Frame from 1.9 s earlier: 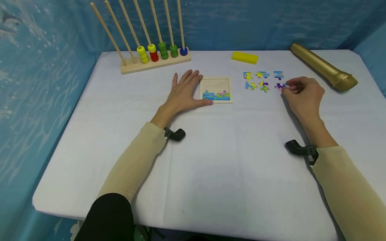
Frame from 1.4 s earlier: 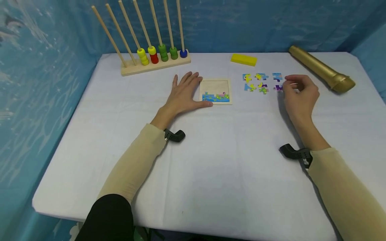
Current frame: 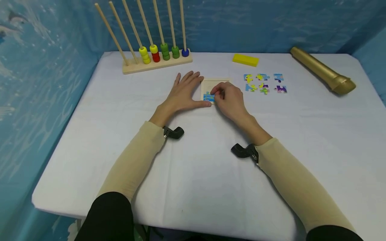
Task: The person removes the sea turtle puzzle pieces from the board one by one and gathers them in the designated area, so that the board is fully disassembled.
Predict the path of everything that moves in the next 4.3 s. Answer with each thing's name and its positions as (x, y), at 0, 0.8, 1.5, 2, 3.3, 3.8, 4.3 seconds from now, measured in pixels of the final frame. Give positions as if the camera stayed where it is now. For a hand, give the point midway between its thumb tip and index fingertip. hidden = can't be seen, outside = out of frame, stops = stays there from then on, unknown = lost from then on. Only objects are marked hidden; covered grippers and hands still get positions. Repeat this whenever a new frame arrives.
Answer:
blue corner puzzle piece: (208, 97) (208, 97) (203, 99) (200, 98) (208, 96) (239, 95) (247, 101)
right hand: (222, 94) (220, 95) (220, 96) (214, 92) (215, 91) (244, 93) (251, 101)

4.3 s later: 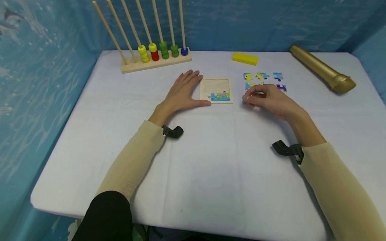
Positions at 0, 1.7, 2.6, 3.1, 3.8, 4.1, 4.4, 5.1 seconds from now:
blue and green edge puzzle piece: (216, 97) (216, 97) (216, 97) (215, 97) (214, 93) (228, 86) (256, 92) (266, 99)
right hand: (251, 100) (259, 98) (228, 96) (227, 97) (224, 92) (238, 84) (264, 88) (278, 92)

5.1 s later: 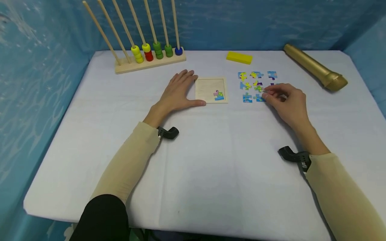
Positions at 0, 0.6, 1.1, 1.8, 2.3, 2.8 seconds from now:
right hand: (272, 91) (248, 90) (225, 96) stops

